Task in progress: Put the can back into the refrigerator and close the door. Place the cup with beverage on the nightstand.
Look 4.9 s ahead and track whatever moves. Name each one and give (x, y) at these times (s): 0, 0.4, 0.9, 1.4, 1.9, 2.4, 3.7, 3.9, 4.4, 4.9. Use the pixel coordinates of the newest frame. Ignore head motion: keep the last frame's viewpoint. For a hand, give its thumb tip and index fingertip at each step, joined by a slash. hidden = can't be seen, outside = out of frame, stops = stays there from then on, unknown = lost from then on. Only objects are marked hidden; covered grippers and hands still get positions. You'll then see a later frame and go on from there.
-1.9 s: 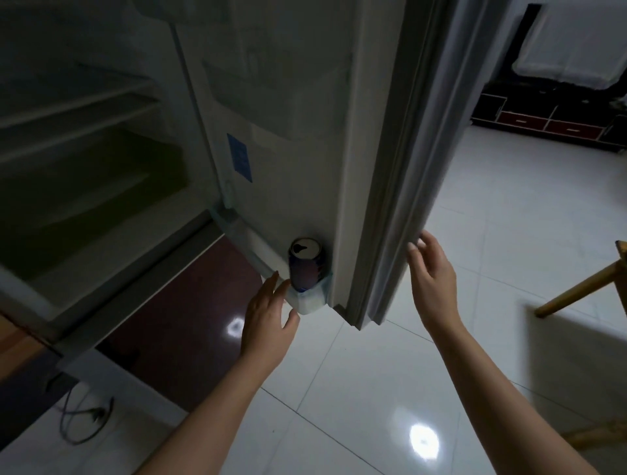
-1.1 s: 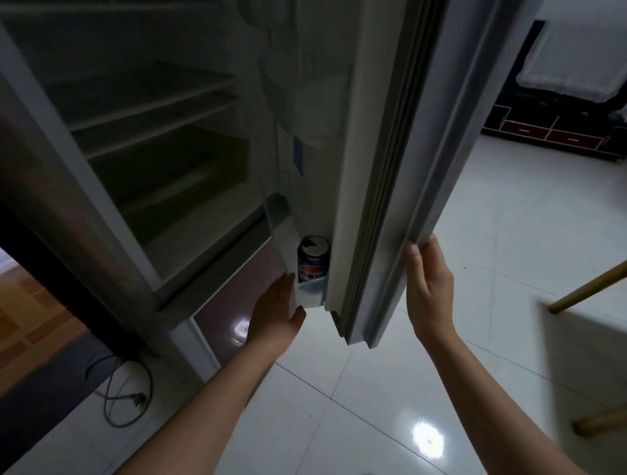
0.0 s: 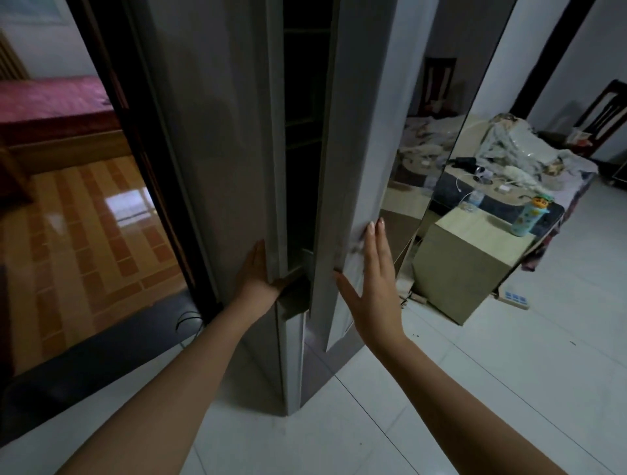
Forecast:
dark red upper refrigerator door: (397, 157) (391, 143) (386, 140) (375, 164) (375, 164) (375, 164) hidden hidden hidden hidden
left hand: (293, 273)/(268, 237) (287, 274)/(272, 235) (283, 278)/(271, 240) (275, 292)/(262, 261) (363, 319)/(358, 294) (546, 382)/(540, 352) outside outside outside outside
right hand: (333, 271)/(374, 221) (307, 256)/(330, 207) (296, 249)/(310, 197) (323, 260)/(330, 220) (435, 327)/(443, 295) outside outside outside unknown

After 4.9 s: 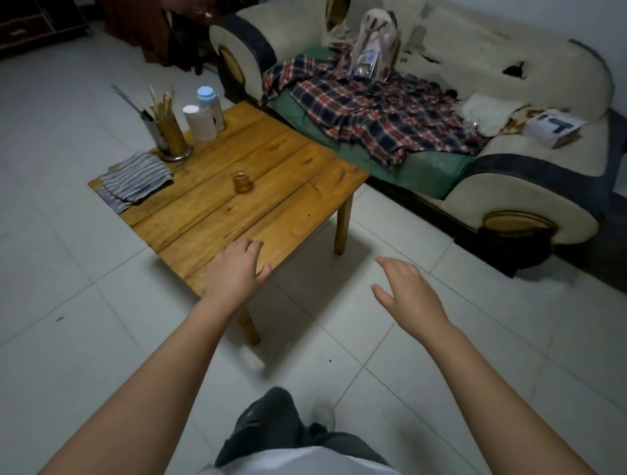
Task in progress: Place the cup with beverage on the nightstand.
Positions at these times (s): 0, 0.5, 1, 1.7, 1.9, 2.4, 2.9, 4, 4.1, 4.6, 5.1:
clear plastic cup of amber drink: (242, 180) (242, 180) (242, 180) (242, 180) (242, 180) (239, 178) (239, 178) (204, 143) (201, 153) (183, 248) (180, 382)
left hand: (269, 260)/(260, 240) (268, 199)/(258, 187) (245, 164)/(233, 157) (235, 167)/(216, 165) (236, 176)/(216, 175) (249, 203)/(228, 200) (248, 205)/(231, 201) (203, 172)/(199, 171) (205, 183)/(199, 181) (202, 278)/(189, 276) (217, 410)/(198, 401)
right hand: (373, 280)/(376, 250) (347, 193)/(345, 174) (306, 148)/(301, 133) (269, 146)/(260, 135) (260, 158)/(250, 144) (251, 184)/(238, 164) (241, 183)/(233, 168) (218, 148)/(191, 126) (218, 157)/(186, 136) (206, 251)/(157, 234) (213, 380)/(146, 380)

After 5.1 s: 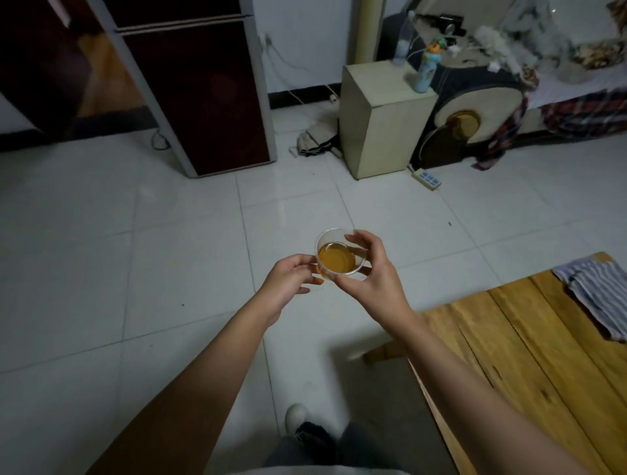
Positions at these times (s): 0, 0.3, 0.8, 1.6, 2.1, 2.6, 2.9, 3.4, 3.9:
clear plastic cup of amber drink: (340, 254) (319, 232) (328, 139) (341, 49) (355, 21) (386, 12) (396, 18) (399, 44) (394, 73)
left hand: (310, 274)/(323, 264) (292, 256)/(305, 245) (309, 160)/(315, 157) (325, 69)/(332, 69) (339, 39)/(346, 36) (370, 22)/(376, 23) (381, 24)/(388, 24) (387, 42)/(396, 41) (383, 69)/(392, 70)
right hand: (327, 272)/(350, 232) (306, 249)/(327, 211) (318, 147)/(335, 122) (332, 50)/(349, 36) (345, 22)/(364, 12) (378, 11)/(395, 3) (388, 17)/(405, 11) (392, 44)/(409, 39) (389, 70)/(403, 70)

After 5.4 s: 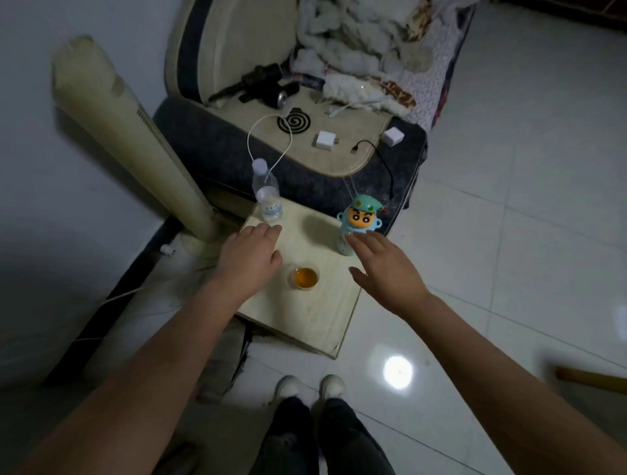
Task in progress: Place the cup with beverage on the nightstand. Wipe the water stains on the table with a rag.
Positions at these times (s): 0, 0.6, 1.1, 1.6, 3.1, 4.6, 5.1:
left hand: (278, 246)/(278, 219) (311, 262)/(307, 232) (383, 326)/(382, 291) outside outside unknown
right hand: (351, 270)/(350, 235) (395, 297)/(407, 257) (472, 399)/(497, 365) outside unknown

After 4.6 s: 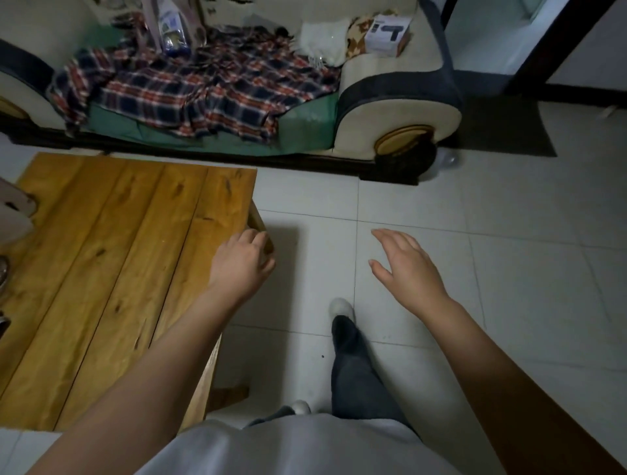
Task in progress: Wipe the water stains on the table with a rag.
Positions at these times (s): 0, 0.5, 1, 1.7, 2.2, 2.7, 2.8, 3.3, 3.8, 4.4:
blue and white striped rag: outside outside outside outside outside outside outside outside outside (105, 221)
left hand: (273, 256)/(265, 232) (246, 178)/(230, 169) (142, 223)/(118, 222) (55, 291)/(32, 301) (43, 337)/(16, 351) (67, 342)/(38, 355) (67, 343)/(38, 355) (69, 343)/(42, 354) (99, 319)/(75, 330) (151, 276)/(129, 285)
right hand: (372, 258)/(374, 227) (318, 156)/(307, 137) (205, 167)/(182, 153) (86, 212)/(58, 209) (28, 281)/(3, 285) outside outside outside outside (115, 198)/(114, 194)

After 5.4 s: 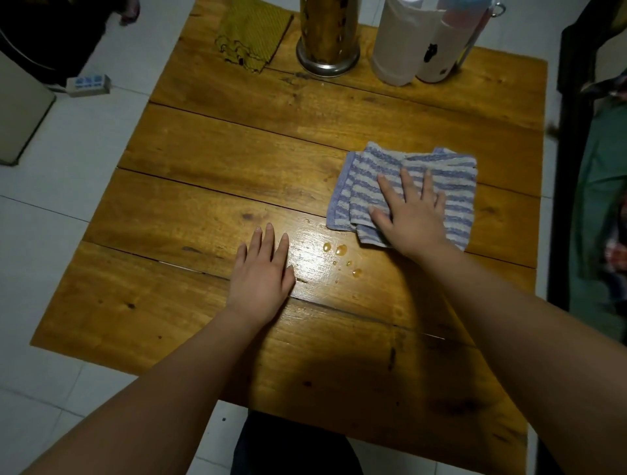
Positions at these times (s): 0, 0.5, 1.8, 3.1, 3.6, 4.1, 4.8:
blue and white striped rag: (404, 198) (397, 206) (342, 258) (323, 230) (377, 187) (329, 262) (371, 257)
left hand: (291, 262)/(284, 231) (286, 263)/(283, 229) (264, 229)/(264, 199) (250, 227)/(250, 197) (256, 206)/(262, 176) (257, 223)/(259, 192) (252, 251)/(255, 218)
right hand: (369, 204)/(382, 171) (380, 218)/(399, 185) (331, 289)/(335, 251) (308, 241)/(314, 215) (370, 194)/(383, 175) (326, 304)/(324, 277) (359, 272)/(357, 246)

